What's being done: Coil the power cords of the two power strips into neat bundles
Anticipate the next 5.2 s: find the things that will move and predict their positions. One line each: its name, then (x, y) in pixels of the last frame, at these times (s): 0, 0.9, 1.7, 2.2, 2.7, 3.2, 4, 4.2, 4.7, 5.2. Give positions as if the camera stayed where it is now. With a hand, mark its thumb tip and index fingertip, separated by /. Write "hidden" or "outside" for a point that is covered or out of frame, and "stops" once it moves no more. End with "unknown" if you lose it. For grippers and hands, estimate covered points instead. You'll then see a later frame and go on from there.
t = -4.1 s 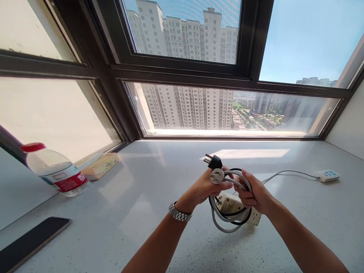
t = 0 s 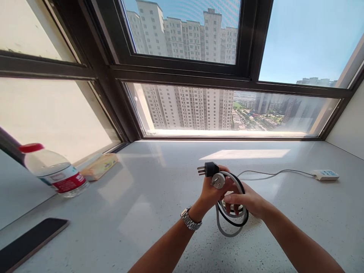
bundle of black and gray power cords: (231, 199) (232, 210) (227, 204) (232, 205) (229, 208) (228, 211) (229, 212) (230, 213) (230, 211) (237, 205)
large beige power strip: (233, 204) hidden (259, 202) (261, 202) (260, 205) (260, 205) (261, 204) (261, 204) (261, 203) (265, 202)
left hand: (235, 179)/(227, 176) (236, 186)/(231, 180) (233, 171)/(230, 178) (225, 177)/(230, 169) (236, 182)/(226, 178) (239, 193)/(235, 185) (238, 195)/(236, 177) (240, 199)/(238, 178) (240, 203)/(235, 168) (242, 191)/(240, 174)
right hand: (224, 199)/(221, 197) (236, 198)/(237, 217) (238, 178)/(242, 198) (231, 183)/(235, 206) (220, 194)/(225, 190) (222, 200)/(225, 199) (224, 198)/(231, 199) (225, 202)/(229, 201) (227, 198)/(226, 197) (230, 187)/(234, 188)

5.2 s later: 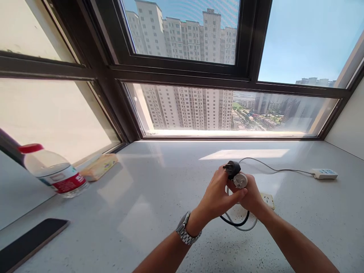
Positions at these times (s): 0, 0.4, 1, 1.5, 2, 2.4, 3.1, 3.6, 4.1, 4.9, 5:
bundle of black and gray power cords: (237, 205) (229, 205) (235, 205) (234, 192) (227, 182) (230, 188) (228, 183) (227, 183) (228, 187) (230, 198) (231, 198)
large beige power strip: (263, 202) (261, 202) (249, 204) (247, 205) (241, 201) (254, 199) (243, 198) stops
left hand: (241, 191)/(239, 174) (234, 177)/(232, 172) (235, 189)/(236, 183) (225, 168)/(218, 163) (216, 162)/(211, 156) (227, 172)/(227, 163) (222, 164)/(219, 163) (219, 164)/(218, 154) (220, 166)/(219, 162) (229, 176)/(223, 173) (230, 178)/(224, 175)
right hand: (230, 186)/(233, 188) (225, 188)/(223, 175) (235, 169)/(234, 176) (233, 181)/(232, 176) (239, 163)/(240, 167) (250, 162)/(252, 174) (247, 158)/(238, 157) (240, 164)/(235, 161) (239, 164)/(239, 168) (236, 176)/(227, 174) (235, 174)/(227, 173)

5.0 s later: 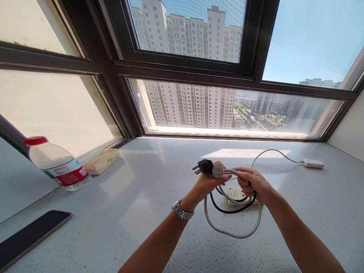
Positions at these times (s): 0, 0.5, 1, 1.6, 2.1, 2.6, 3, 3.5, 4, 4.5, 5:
bundle of black and gray power cords: (232, 197) (231, 191) (232, 196) (235, 199) (234, 191) (231, 174) (231, 180) (225, 182) (223, 186) (228, 190) (229, 198)
large beige power strip: (242, 197) (243, 196) (242, 198) (243, 198) (246, 196) (249, 189) (250, 188) (251, 186) (250, 187) (251, 189) (252, 190)
left hand: (232, 178)/(226, 174) (219, 160)/(215, 165) (227, 168)/(222, 172) (232, 176)/(227, 178) (225, 171)/(224, 165) (212, 160)/(210, 158) (221, 163)/(214, 164) (196, 150)/(187, 158) (207, 154)/(196, 156) (233, 176)/(224, 174) (217, 189)/(212, 187)
right hand: (237, 174)/(228, 172) (238, 171)/(233, 174) (239, 169)/(231, 171) (237, 172)/(232, 176) (242, 165)/(239, 173) (246, 162)/(247, 162) (243, 167)/(242, 162) (238, 170)/(237, 165) (236, 169)/(235, 170) (235, 170)/(238, 176) (229, 182)/(232, 180)

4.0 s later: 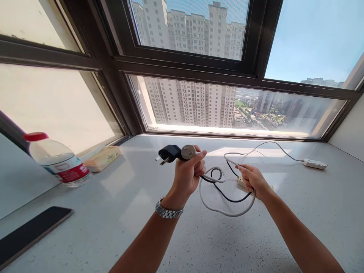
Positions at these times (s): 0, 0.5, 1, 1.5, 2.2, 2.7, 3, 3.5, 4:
bundle of black and gray power cords: (225, 184) (229, 188) (231, 196) (236, 177) (234, 180) (236, 184) (240, 191) (242, 210) (243, 205)
large beige power strip: (251, 186) (252, 188) (254, 188) (251, 188) (248, 186) (249, 198) (251, 206) (255, 215) (255, 211)
left hand: (208, 152)/(197, 154) (234, 175)/(226, 172) (219, 187)/(214, 185) (227, 168)/(220, 167) (219, 157)/(216, 161) (227, 171)/(224, 175) (233, 183)/(232, 184) (256, 237)/(248, 224) (256, 231)/(244, 217)
right hand: (238, 167)/(236, 169) (236, 168)/(239, 175) (230, 180)/(233, 178) (249, 158)/(244, 161) (248, 162)/(241, 175) (250, 164)/(244, 177) (249, 169)/(244, 182) (233, 174)/(237, 183) (235, 172)/(241, 183)

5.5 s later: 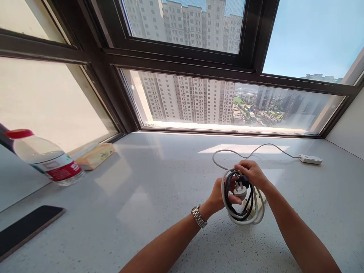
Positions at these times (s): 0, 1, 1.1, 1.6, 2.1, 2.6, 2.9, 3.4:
bundle of black and gray power cords: (242, 196) (231, 179) (230, 179) (230, 178) (223, 184) (203, 175) (176, 160) (157, 160)
large beige power strip: (252, 206) (245, 197) (245, 195) (252, 191) (252, 193) (234, 175) (205, 163) (186, 163)
small white power strip: (311, 159) (311, 159) (311, 159) (311, 159) (311, 159) (311, 159) (301, 156) (290, 152)
left hand: (245, 206)/(241, 189) (226, 167)/(229, 170) (221, 162)/(229, 168) (236, 178)/(225, 157) (255, 204)/(251, 178) (234, 182)/(242, 174) (202, 168)/(210, 163) (181, 167)/(190, 162)
right hand: (235, 165)/(239, 173) (232, 166)/(234, 165) (231, 165)/(234, 163) (228, 169)/(232, 164) (240, 173)/(238, 170) (293, 169)/(294, 168) unknown

